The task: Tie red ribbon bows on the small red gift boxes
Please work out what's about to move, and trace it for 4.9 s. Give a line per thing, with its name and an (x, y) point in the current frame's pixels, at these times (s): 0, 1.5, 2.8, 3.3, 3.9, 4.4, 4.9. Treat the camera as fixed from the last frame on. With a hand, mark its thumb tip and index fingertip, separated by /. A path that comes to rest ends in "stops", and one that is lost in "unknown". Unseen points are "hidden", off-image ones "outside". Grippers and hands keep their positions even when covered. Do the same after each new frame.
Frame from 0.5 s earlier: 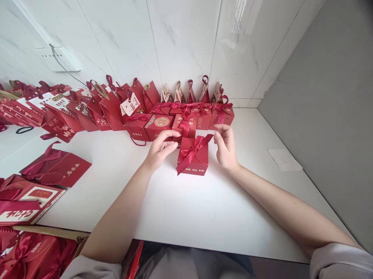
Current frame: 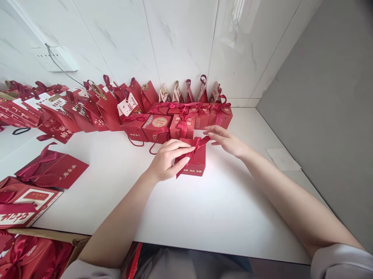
small red gift box with ribbon bow: (192, 157) (192, 156) (193, 158) (192, 158) (191, 159) (191, 168) (182, 183)
left hand: (188, 158)/(197, 149) (181, 150)/(194, 150) (191, 163)/(197, 151) (185, 157)/(179, 163) (184, 156)/(178, 161) (161, 135)/(160, 142) (199, 193)/(190, 150)
right hand: (207, 133)/(204, 130) (193, 179)/(183, 184) (213, 147)/(211, 140) (212, 154)/(213, 150) (222, 165)/(231, 165) (218, 177)/(214, 179) (216, 201)/(201, 198)

